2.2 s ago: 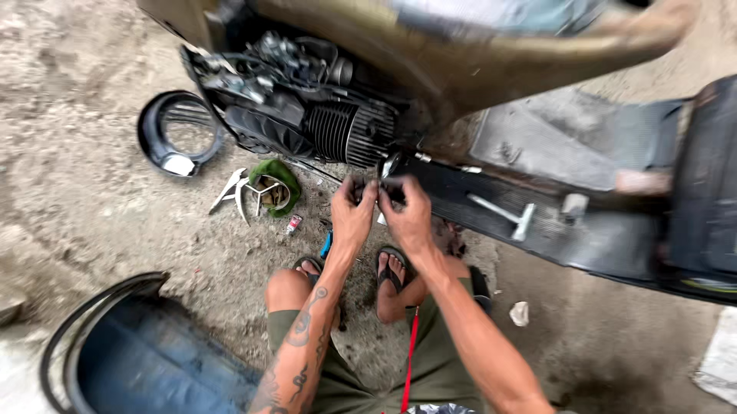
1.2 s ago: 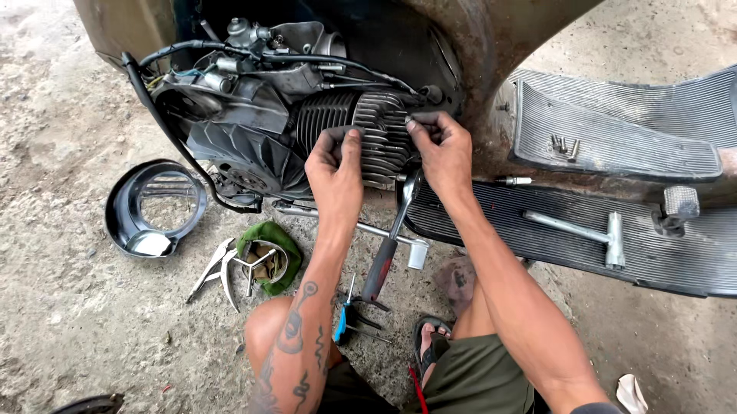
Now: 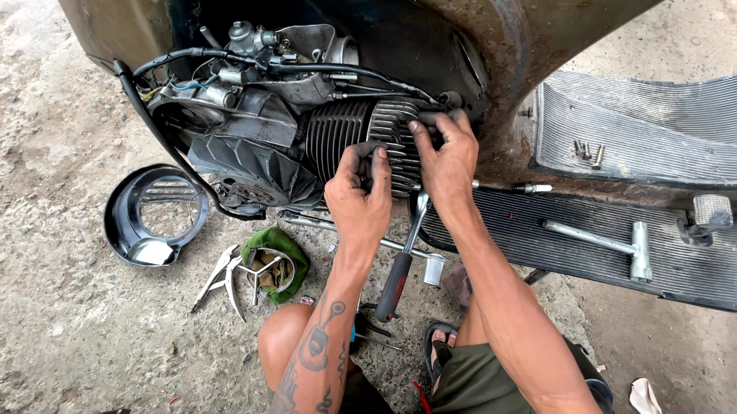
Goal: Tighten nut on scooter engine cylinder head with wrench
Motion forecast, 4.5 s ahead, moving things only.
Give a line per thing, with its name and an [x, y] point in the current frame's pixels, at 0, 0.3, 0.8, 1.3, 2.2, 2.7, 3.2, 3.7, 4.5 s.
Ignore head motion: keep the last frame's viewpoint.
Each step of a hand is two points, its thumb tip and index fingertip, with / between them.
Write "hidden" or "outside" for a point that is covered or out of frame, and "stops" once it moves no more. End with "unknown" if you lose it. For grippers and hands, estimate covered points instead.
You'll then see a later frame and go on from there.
left hand: [377, 152]/[384, 154] [379, 154]/[386, 155] [379, 153]/[384, 155] [382, 152]/[387, 154] [379, 153]/[384, 155] [377, 154]/[385, 153] [378, 153]/[383, 153] [380, 152]/[385, 152] [354, 153]/[376, 153]

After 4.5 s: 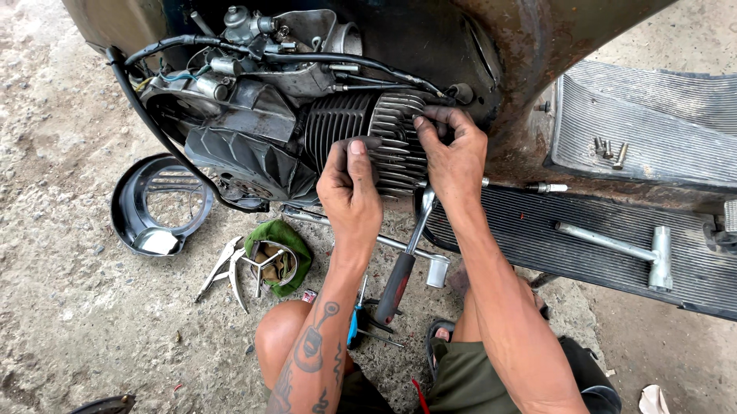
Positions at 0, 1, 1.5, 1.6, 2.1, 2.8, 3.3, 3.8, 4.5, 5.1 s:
ratchet wrench with black and red handle: [410, 251] [410, 251] [410, 251] [410, 251] [464, 277] [453, 262] [451, 260] [458, 270] [520, 253] [517, 254]
small metal nut: [416, 117] [424, 158] [430, 184] [434, 184] [413, 188] [423, 189] [435, 189] [440, 194] [394, 145] [400, 142]
left hand: [354, 146]/[378, 145] [415, 161]/[431, 174] [419, 176]/[427, 194] [425, 180]/[434, 190] [407, 191]/[419, 180] [425, 201]/[425, 175] [439, 206]/[441, 172] [447, 200]/[446, 176] [380, 151]/[392, 145] [383, 147]/[393, 154]
right hand: [421, 121]/[423, 111] [426, 167]/[428, 156] [419, 205]/[445, 193] [420, 206]/[443, 191] [445, 204]/[460, 198] [460, 199]/[479, 166] [450, 193]/[464, 172] [452, 198]/[460, 181] [499, 191]/[520, 174] [501, 179]/[530, 168]

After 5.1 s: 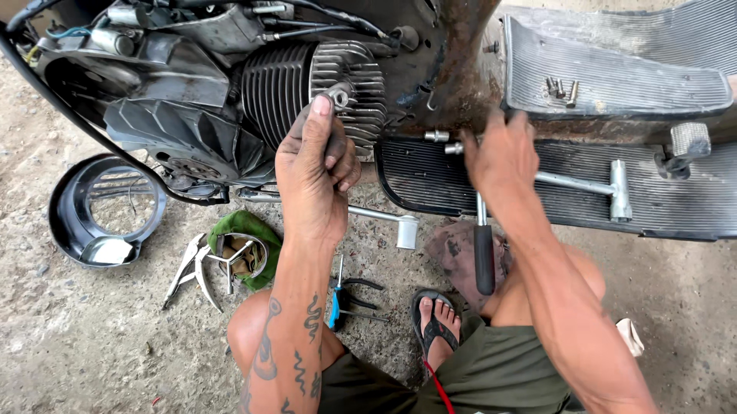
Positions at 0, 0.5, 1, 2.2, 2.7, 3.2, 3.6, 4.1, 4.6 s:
ratchet wrench with black and red handle: [481, 212] [468, 220] stops
small metal nut: [340, 98] [335, 110] [363, 128] [419, 185] [421, 189] [420, 187] [419, 184] [400, 183] [362, 169]
left hand: [321, 104]/[334, 112] [320, 115]/[325, 141] [347, 125]/[357, 129] [404, 195]/[418, 170] [409, 200]/[421, 174] [412, 200]/[416, 176] [412, 197]/[408, 174] [394, 186]/[386, 180] [357, 177]/[362, 167]
right hand: [458, 139]/[486, 125] [363, 97]/[363, 99] [379, 134]/[369, 132] [420, 189]/[446, 175] [423, 185]/[446, 176] [423, 184]/[439, 173] [425, 183]/[431, 169] [409, 180]/[403, 163] [380, 177]/[362, 155]

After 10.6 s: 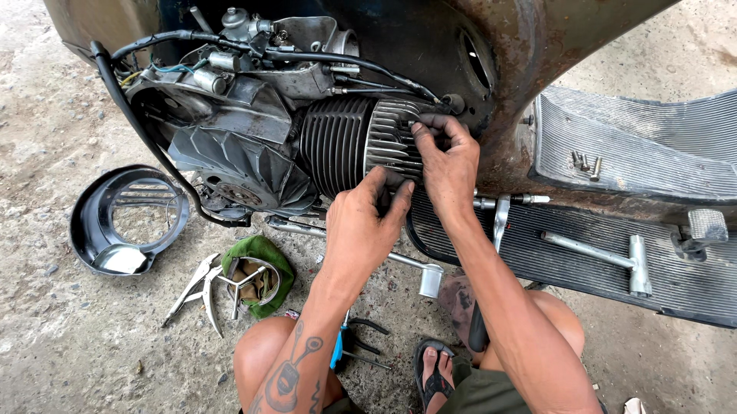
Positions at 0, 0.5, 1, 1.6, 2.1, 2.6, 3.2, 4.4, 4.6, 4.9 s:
right hand: [418, 126]/[419, 119] [416, 128]/[419, 117] [421, 125]/[421, 117] [418, 126]/[419, 117] [433, 128]/[423, 117] [436, 127]/[427, 112] [435, 127]/[423, 114] [422, 125]/[423, 116] stops

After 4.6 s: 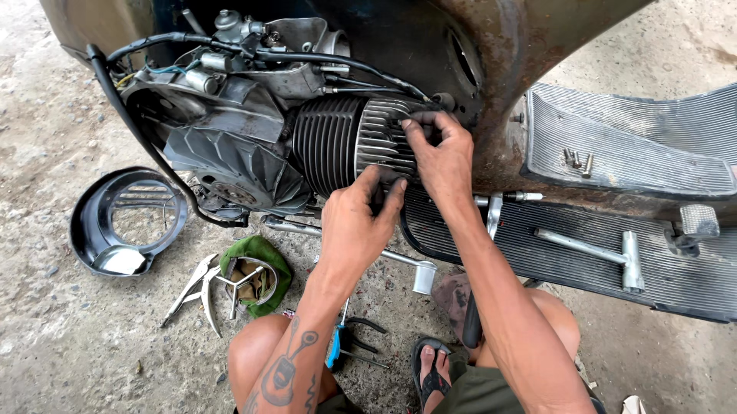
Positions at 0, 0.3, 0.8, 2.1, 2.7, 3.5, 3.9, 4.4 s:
left hand: [400, 181]/[398, 189] [401, 183]/[399, 190] [405, 190]/[404, 193] [406, 188]/[405, 190] [418, 219]/[426, 216] [420, 232]/[448, 197] [383, 153]/[396, 128] [371, 123]/[380, 101]

